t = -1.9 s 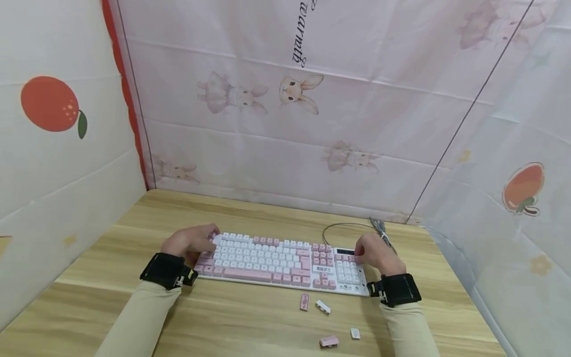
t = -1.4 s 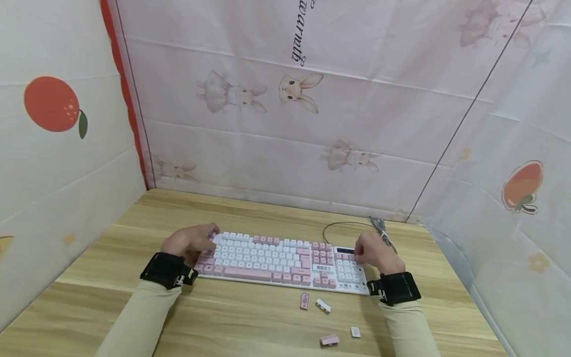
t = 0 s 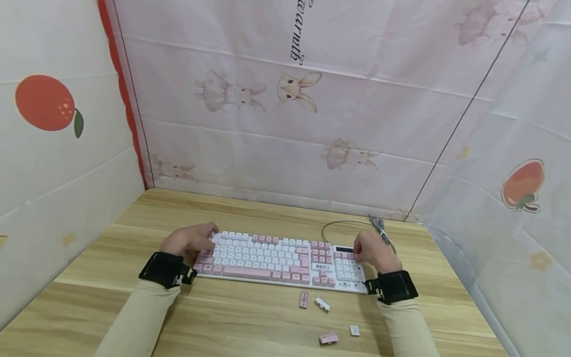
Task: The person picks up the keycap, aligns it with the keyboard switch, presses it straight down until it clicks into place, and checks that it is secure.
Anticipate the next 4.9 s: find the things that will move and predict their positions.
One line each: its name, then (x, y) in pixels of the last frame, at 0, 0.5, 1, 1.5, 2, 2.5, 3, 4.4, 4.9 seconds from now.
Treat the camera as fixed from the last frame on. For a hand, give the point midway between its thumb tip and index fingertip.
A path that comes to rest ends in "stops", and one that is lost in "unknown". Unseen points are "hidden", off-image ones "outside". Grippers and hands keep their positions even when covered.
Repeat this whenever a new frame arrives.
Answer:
right hand: (351, 258) (352, 258) (353, 258) (352, 256) (352, 258) (352, 257) (351, 256) (335, 258) (324, 265)

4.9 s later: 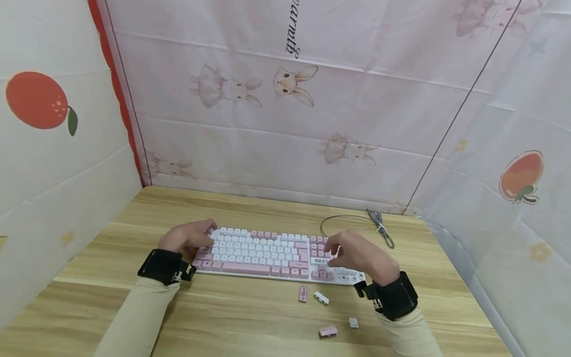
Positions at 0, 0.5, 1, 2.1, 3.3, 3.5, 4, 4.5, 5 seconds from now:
right hand: (323, 260) (313, 274) (300, 287) (298, 297) (298, 299) (292, 292) (291, 288) (293, 289) (300, 287)

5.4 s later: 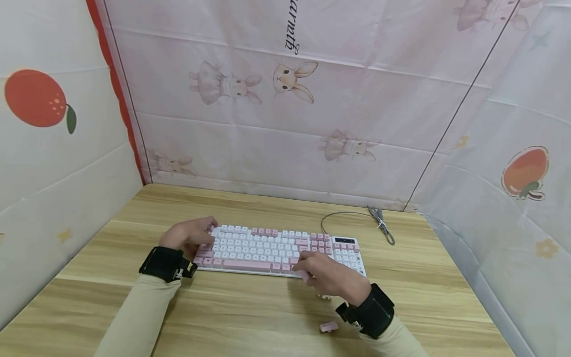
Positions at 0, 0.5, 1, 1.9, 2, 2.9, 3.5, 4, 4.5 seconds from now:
long pink keycap: (304, 276) (308, 273) (318, 264) (337, 255) (337, 255) (347, 254) (352, 254) (355, 255) (359, 255)
right hand: (298, 275) (301, 276) (311, 266) (330, 254) (331, 254) (339, 255) (344, 255) (348, 255) (353, 257)

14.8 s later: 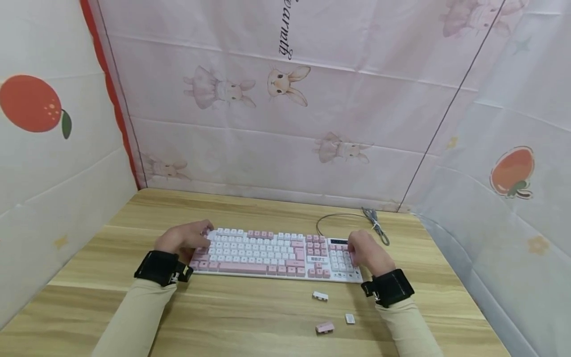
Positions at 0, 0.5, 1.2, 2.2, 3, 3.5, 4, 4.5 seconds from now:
right hand: (349, 257) (349, 257) (348, 256) (346, 257) (348, 259) (342, 257) (331, 263) (325, 278)

